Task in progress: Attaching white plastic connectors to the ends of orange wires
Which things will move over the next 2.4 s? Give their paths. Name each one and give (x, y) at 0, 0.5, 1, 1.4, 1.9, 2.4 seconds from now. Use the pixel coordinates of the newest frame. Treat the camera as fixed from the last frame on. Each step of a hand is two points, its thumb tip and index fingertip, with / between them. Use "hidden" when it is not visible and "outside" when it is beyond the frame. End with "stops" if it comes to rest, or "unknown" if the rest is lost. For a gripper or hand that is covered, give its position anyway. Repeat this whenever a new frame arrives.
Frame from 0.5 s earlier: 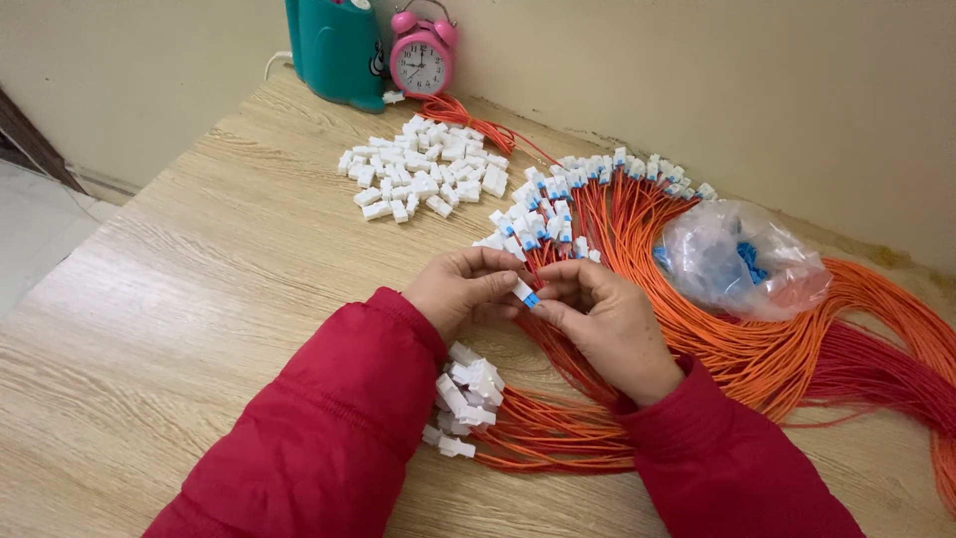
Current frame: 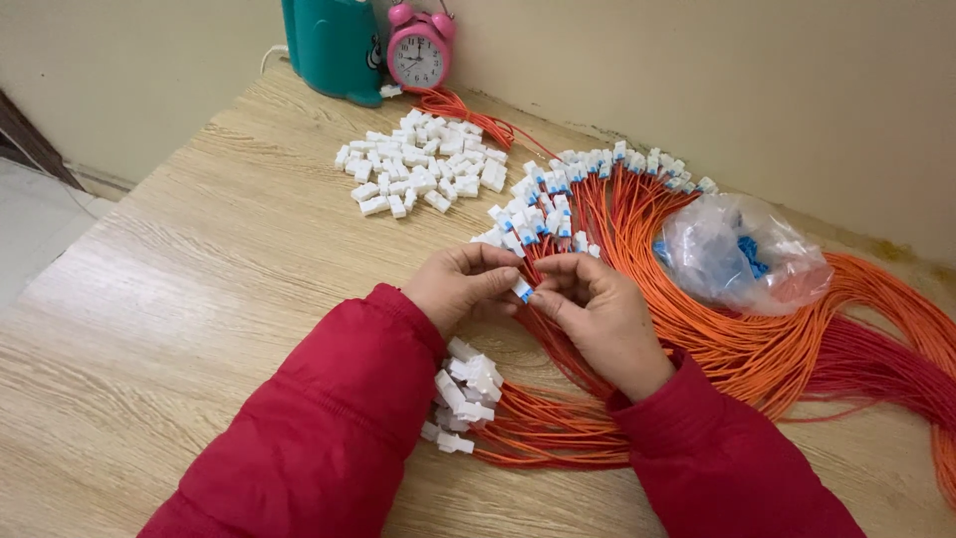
pair of white connectors on orange wires: hidden hidden hidden (488, 349) (524, 290) (508, 290)
left hand: (516, 276)/(515, 265) (520, 276)/(518, 265) (520, 277)/(518, 265) (516, 266)/(518, 253) (530, 297)/(535, 280) (510, 296)/(521, 272)
right hand: (533, 297)/(535, 264) (532, 294)/(535, 260) (522, 333)/(522, 312) (517, 390)/(522, 385) (544, 335)/(539, 336) (749, 268)/(750, 257)

